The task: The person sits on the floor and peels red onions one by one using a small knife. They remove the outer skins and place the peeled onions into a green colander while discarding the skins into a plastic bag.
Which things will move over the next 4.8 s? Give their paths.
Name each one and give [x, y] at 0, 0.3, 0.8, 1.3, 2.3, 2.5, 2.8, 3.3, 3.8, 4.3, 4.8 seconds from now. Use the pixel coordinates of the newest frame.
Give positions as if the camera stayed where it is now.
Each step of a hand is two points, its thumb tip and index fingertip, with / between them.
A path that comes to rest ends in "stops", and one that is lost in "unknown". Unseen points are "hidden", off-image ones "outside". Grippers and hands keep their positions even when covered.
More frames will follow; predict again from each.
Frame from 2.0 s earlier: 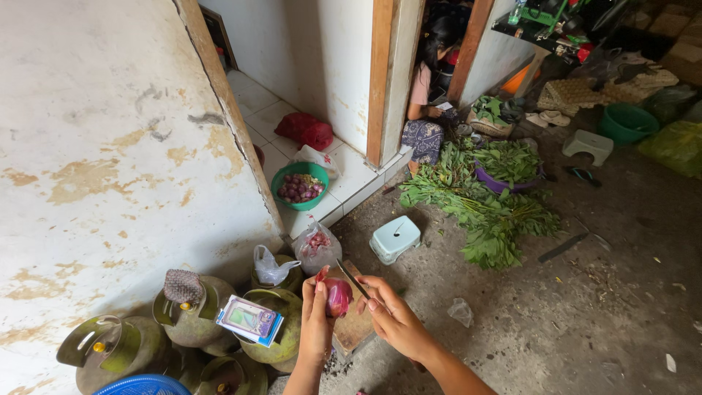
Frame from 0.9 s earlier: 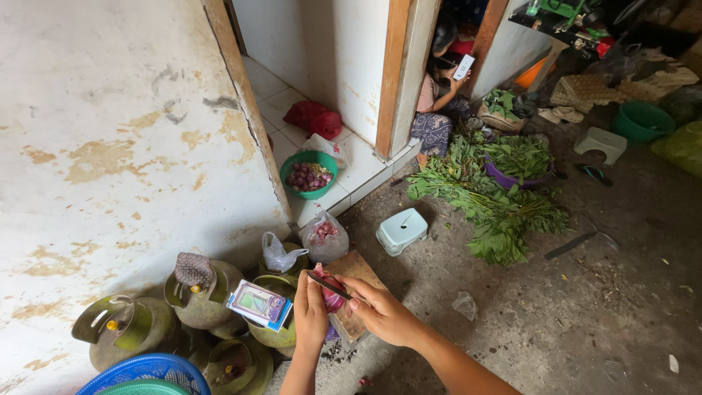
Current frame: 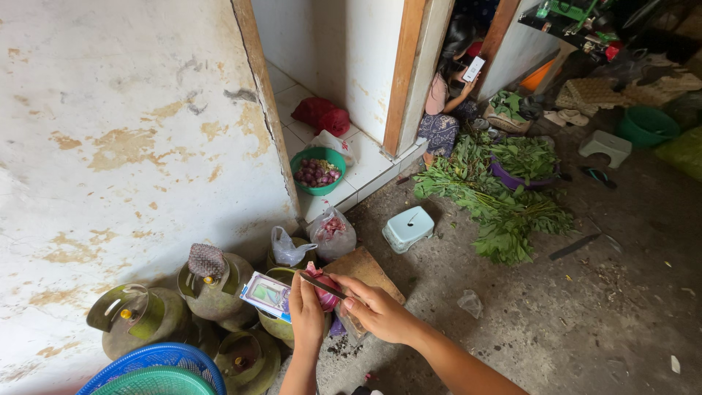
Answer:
red onion: [326, 292] [323, 293] [320, 293] [315, 294] [308, 293] [310, 297] [315, 303] [314, 303] [317, 298] stops
left hand: [305, 278]/[319, 275] [302, 278]/[317, 277] [300, 278]/[315, 274] [296, 279]/[311, 279] [286, 278]/[308, 279] [283, 278]/[310, 276] [282, 277]/[313, 283] [282, 278]/[314, 279] [304, 281]/[310, 280] [298, 280]/[310, 282] [308, 282]/[309, 281]
right hand: [346, 301]/[332, 279] [339, 301]/[326, 277] [336, 302]/[323, 279] [331, 303]/[319, 280] [335, 296]/[322, 273] [335, 301]/[322, 277] [339, 304]/[324, 284] [340, 301]/[323, 287] stops

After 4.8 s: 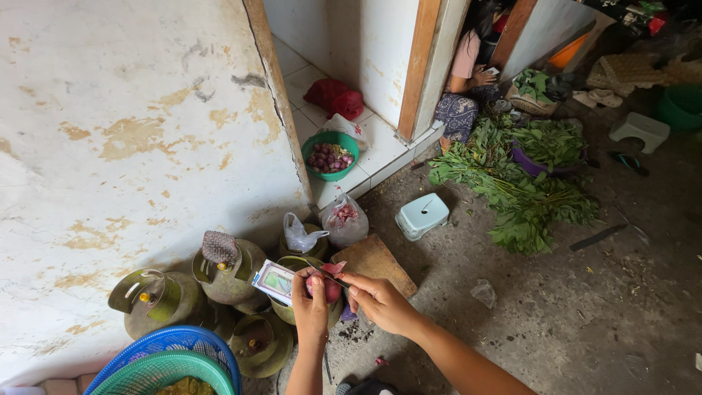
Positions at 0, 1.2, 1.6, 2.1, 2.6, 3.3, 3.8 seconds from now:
small knife: [336, 280] [336, 277] [337, 276] [335, 278] [333, 283] [332, 276] [340, 264]
right hand: [352, 290]/[336, 277] [354, 288]/[340, 274] [355, 287]/[340, 274] [351, 288]/[336, 273] [349, 293]/[338, 272] [349, 288]/[334, 274] [356, 278]/[342, 264]

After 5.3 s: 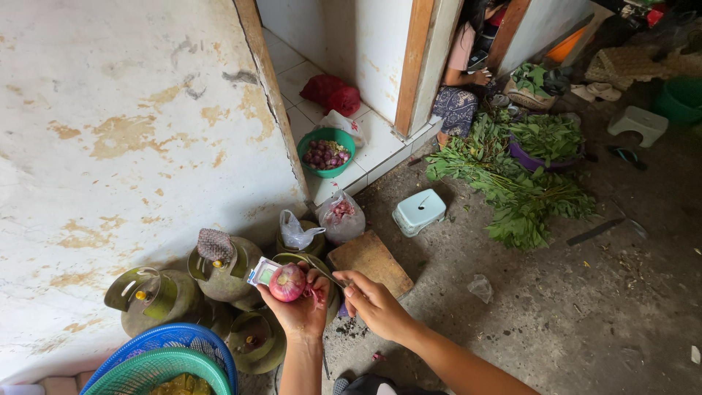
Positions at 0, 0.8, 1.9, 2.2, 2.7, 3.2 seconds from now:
red onion: [287, 282] [321, 274] [326, 278] [335, 276] [345, 268] [349, 271]
small knife: [333, 281] [328, 278] [337, 275] [343, 278] [353, 283] [364, 287]
left hand: [252, 282]/[301, 267] [297, 272]/[324, 262] [315, 270]/[324, 259] [315, 269]/[333, 260] [326, 260]/[344, 250] [329, 256]/[353, 258]
right hand: [345, 288]/[334, 276] [342, 291]/[333, 264] [351, 286]/[337, 259] [374, 267]/[359, 246] [374, 279]/[360, 254] [376, 297]/[365, 262]

